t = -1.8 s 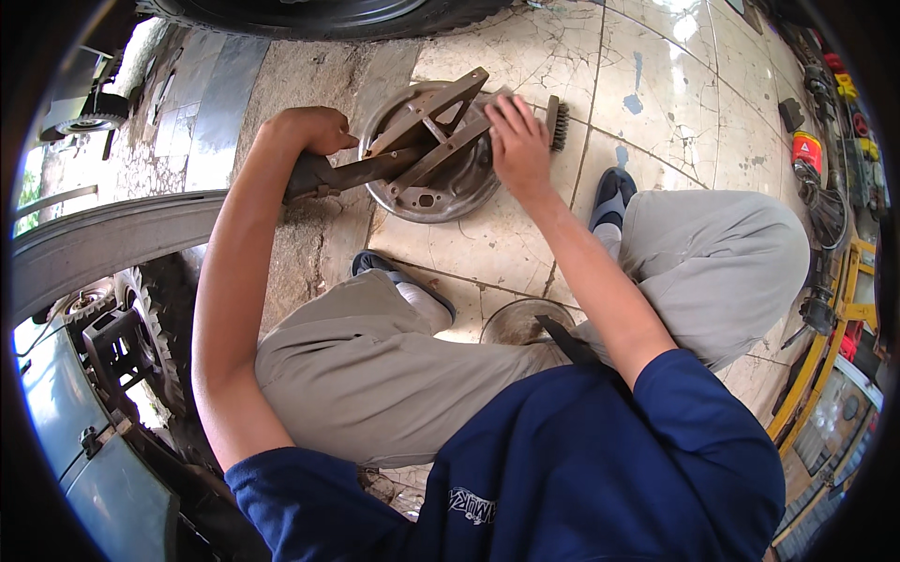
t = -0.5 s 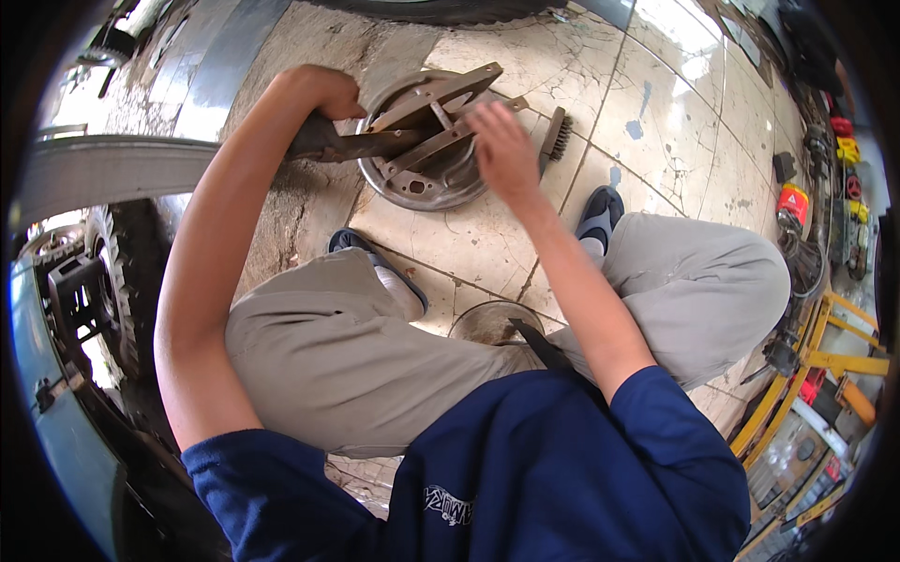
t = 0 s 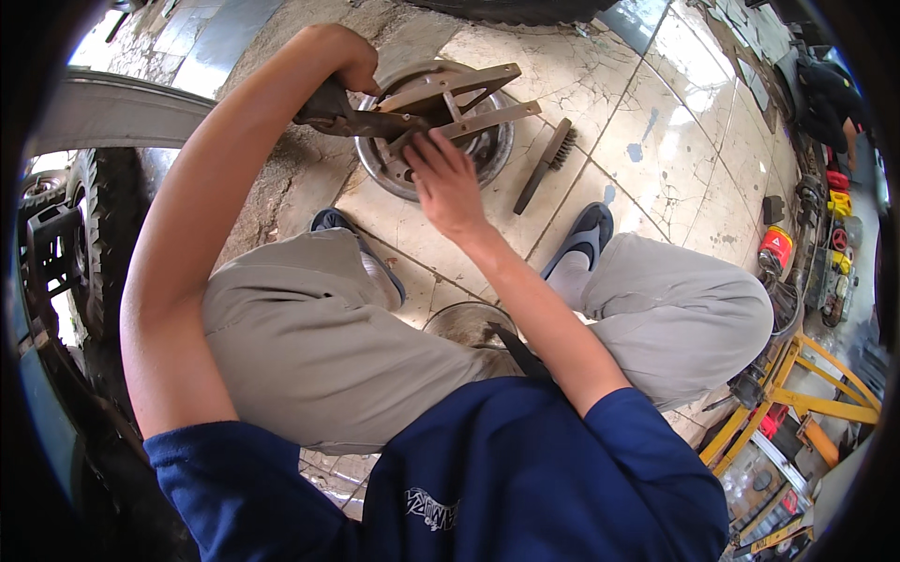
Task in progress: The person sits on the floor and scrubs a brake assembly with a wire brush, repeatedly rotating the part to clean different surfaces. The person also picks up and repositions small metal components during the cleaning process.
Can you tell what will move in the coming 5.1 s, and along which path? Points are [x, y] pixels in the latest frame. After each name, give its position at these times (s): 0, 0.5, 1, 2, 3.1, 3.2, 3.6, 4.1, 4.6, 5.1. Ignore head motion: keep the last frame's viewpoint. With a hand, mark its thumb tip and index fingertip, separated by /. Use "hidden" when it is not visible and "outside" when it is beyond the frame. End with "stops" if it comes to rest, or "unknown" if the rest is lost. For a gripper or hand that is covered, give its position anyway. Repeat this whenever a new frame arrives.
small piece of sandpaper: [408, 138] [522, 99] [461, 113] [537, 96] [504, 100] [456, 119] [460, 114] [441, 123] [529, 92] [433, 121]
left hand: [376, 98]/[356, 80] [383, 95]/[357, 81] [375, 97]/[357, 81] [375, 98]/[357, 82] [378, 97]/[358, 84] [376, 97]/[355, 85] [375, 99]/[353, 87] [372, 111]/[351, 99] [383, 79]/[375, 61] [355, 83]/[337, 73]
right hand: [424, 170]/[418, 143] [506, 127]/[506, 106] [464, 146]/[462, 120] [517, 124]/[522, 102] [489, 133]/[491, 108] [452, 154]/[448, 127] [461, 148]/[458, 122] [440, 166]/[435, 133] [507, 122]/[514, 98] [430, 160]/[427, 128]

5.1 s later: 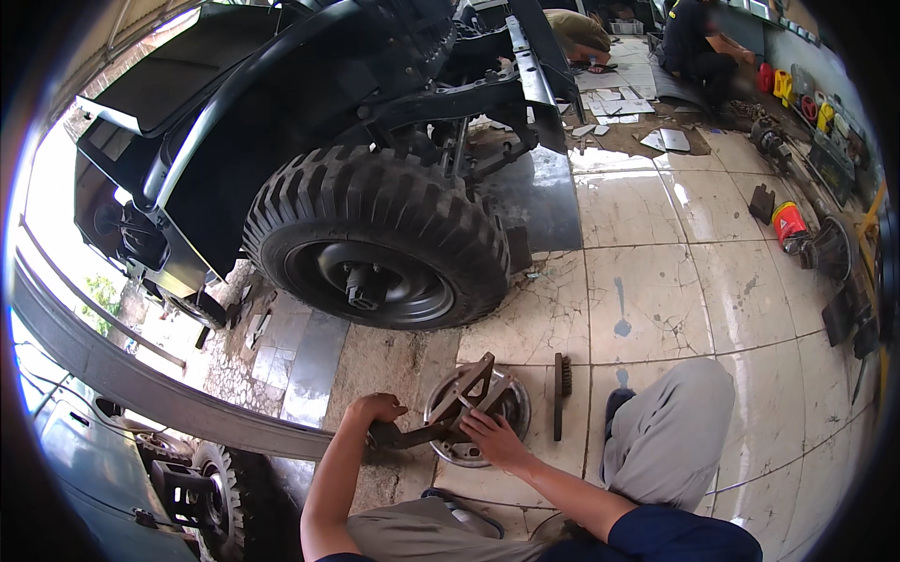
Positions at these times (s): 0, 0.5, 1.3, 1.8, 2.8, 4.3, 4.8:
small piece of sandpaper: [465, 417] [487, 390] [464, 427] [517, 360] [492, 392] [510, 346] [489, 350]
left hand: [408, 412]/[397, 407] [412, 408]/[405, 396] [431, 398]/[418, 397] [429, 400]/[414, 399] [428, 405]/[417, 396] [509, 381]/[504, 364] [467, 447]/[452, 462]
right hand: [476, 441]/[464, 423] [490, 421]/[481, 401] [480, 448]/[466, 435] [524, 382]/[514, 367] [503, 411]/[491, 395] [534, 335]/[534, 338] [512, 341]/[509, 343]

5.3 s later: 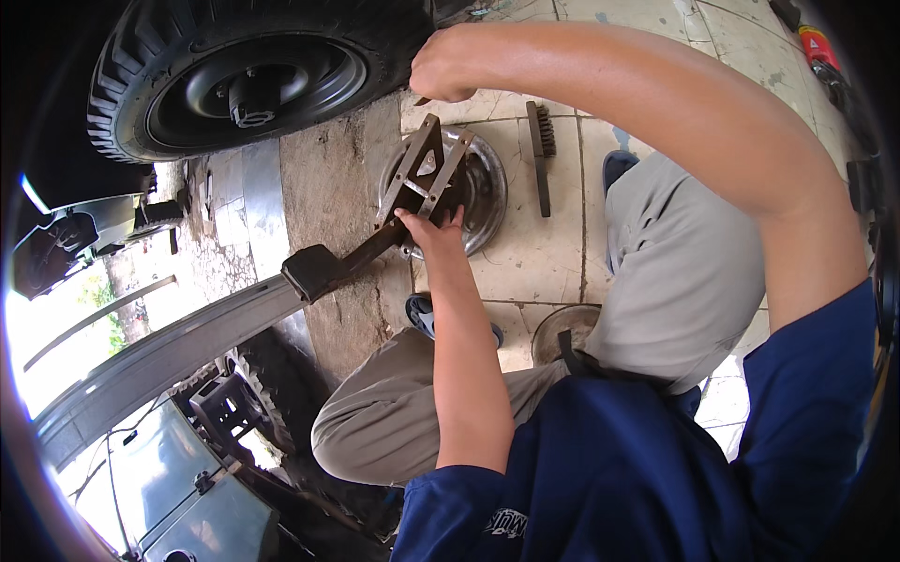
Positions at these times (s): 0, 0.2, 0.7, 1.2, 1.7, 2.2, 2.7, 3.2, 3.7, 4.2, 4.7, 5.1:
rusty brake pedal and bracket assembly: [408, 208] [410, 208] [410, 206] [415, 200] [401, 194] [411, 196] [409, 192] [407, 192] [411, 184] [384, 198] [396, 189] [418, 166]
small piece of sandpaper: [422, 101] [425, 101] [420, 104] [422, 97] [440, 85] [449, 86] [451, 78] [441, 93] [455, 119] [446, 132] [439, 165] [449, 204]
left hand: [395, 207]/[414, 210] [408, 203]/[418, 202] [415, 212]/[420, 212] [413, 209]/[417, 210] [398, 203]/[404, 202] [404, 202]/[405, 207] [399, 202]/[400, 203] [399, 197]/[398, 199] [400, 188]/[373, 173] [305, 148]/[282, 111] [305, 124]/[301, 97] [304, 119]/[317, 104]
right hand: [459, 83]/[454, 84] [459, 85]/[455, 84] [451, 86]/[451, 86] [458, 79]/[457, 79] [476, 72]/[475, 73] [480, 73]/[481, 76] [481, 68]/[484, 70] [475, 83]/[478, 83] [483, 101]/[470, 109] [471, 122]/[454, 125] [458, 176]/[437, 159] [477, 232]/[453, 215]

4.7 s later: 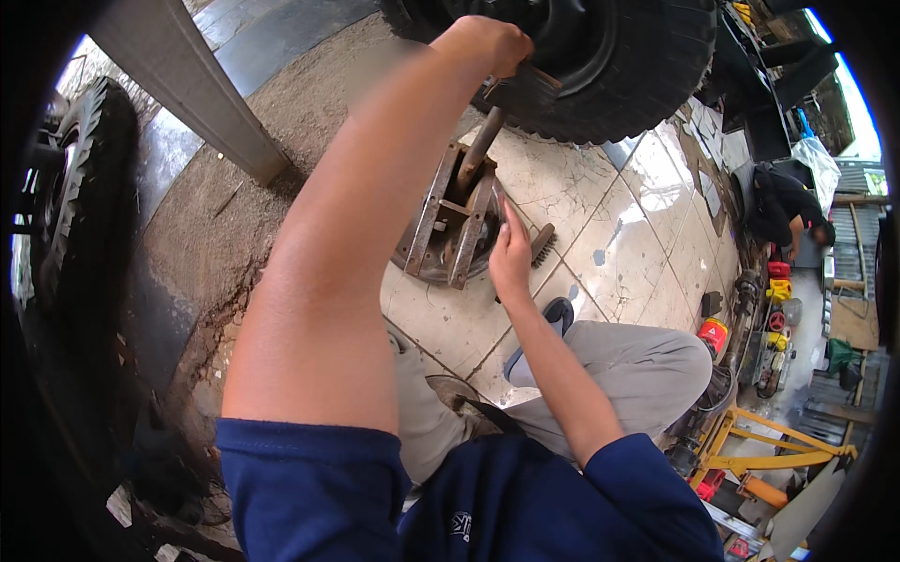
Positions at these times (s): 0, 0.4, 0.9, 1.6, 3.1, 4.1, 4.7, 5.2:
small piece of sandpaper: [502, 205] [474, 234] [470, 221] [476, 206] [473, 190] [476, 196] [480, 189] [481, 187]
left hand: [505, 71]/[523, 58] [477, 57]/[488, 62] [482, 70]/[490, 65] [512, 80]/[506, 62] [487, 79]/[498, 49] [477, 137]/[460, 115] [486, 142]/[470, 130] [494, 137]/[476, 130]
right hand: [505, 226]/[506, 201] [470, 273]/[468, 244] [469, 258]/[468, 225] [481, 238]/[475, 208] [469, 219]/[474, 189] [461, 225]/[468, 197] [457, 216]/[471, 188] [462, 216]/[473, 185]

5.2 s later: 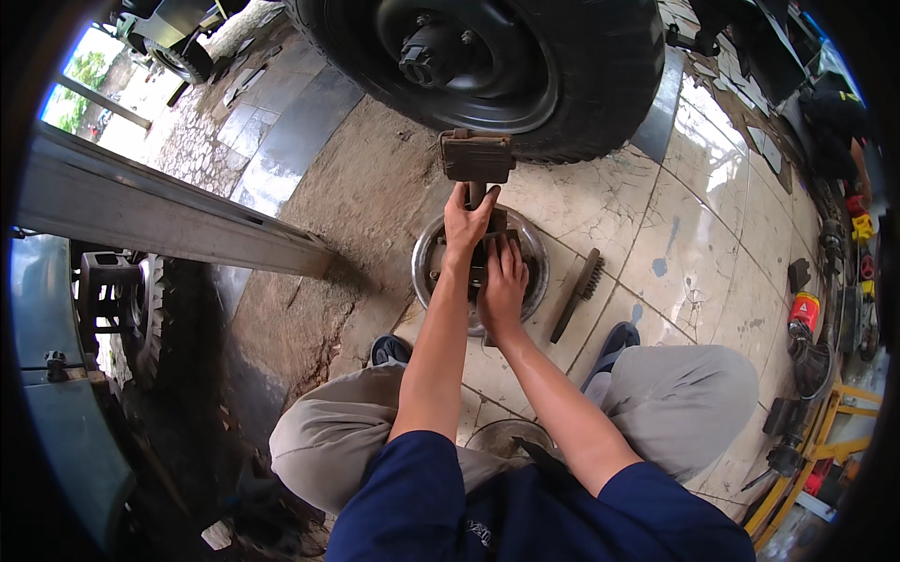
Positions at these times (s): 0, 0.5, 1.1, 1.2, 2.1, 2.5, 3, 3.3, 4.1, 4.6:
small piece of sandpaper: [501, 237] [502, 234] [502, 233] [497, 236] [513, 216] [515, 226] [513, 230] [507, 256] [502, 260] [511, 254]
left hand: [495, 187]/[480, 183] [485, 195]/[474, 187] [446, 241]/[440, 207] [406, 236]/[405, 205] [541, 231]/[546, 204] [534, 229]/[547, 197] [536, 226]/[547, 191] [546, 219]/[539, 187] [537, 222]/[540, 186] [537, 224]/[537, 190]
right hand: [490, 271]/[493, 238] [488, 265]/[492, 235] [487, 264]/[495, 234] [488, 267]/[492, 237] [511, 247]/[507, 223] [511, 246]/[507, 226] [511, 255]/[507, 233] [508, 286]/[508, 260] [508, 286]/[499, 263] unknown

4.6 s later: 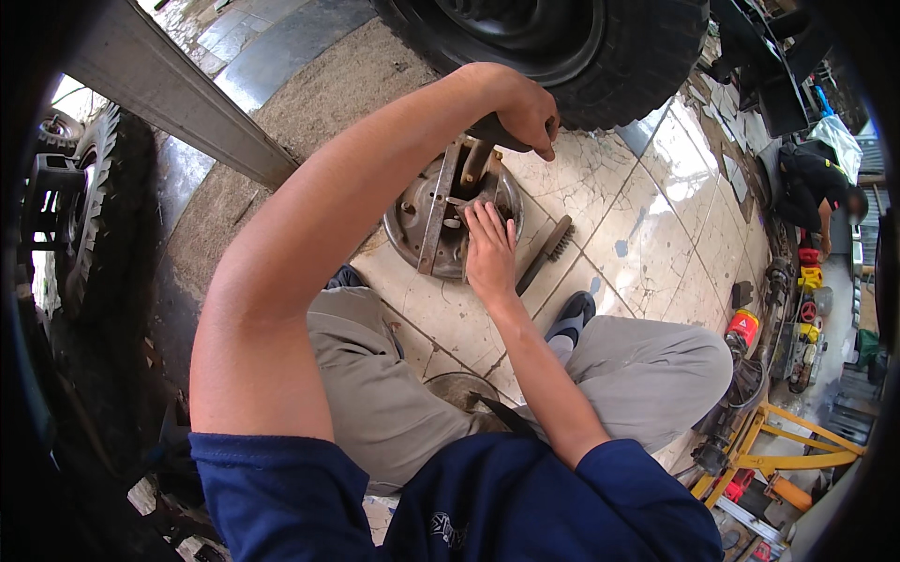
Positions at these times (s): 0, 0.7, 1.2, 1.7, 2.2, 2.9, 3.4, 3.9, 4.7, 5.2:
small piece of sandpaper: [492, 198] [506, 193] [512, 181] [506, 186] [497, 180] [497, 180] [501, 180] [493, 179] [499, 184] [501, 184]
left hand: [548, 164]/[546, 137] [554, 131]/[524, 101] [562, 108]/[521, 93] [535, 114]/[517, 106] [513, 105]/[494, 108] [487, 108]/[491, 122] [502, 111]/[487, 112] [515, 114]/[493, 102] [569, 111]/[530, 91] [534, 111]/[495, 104]

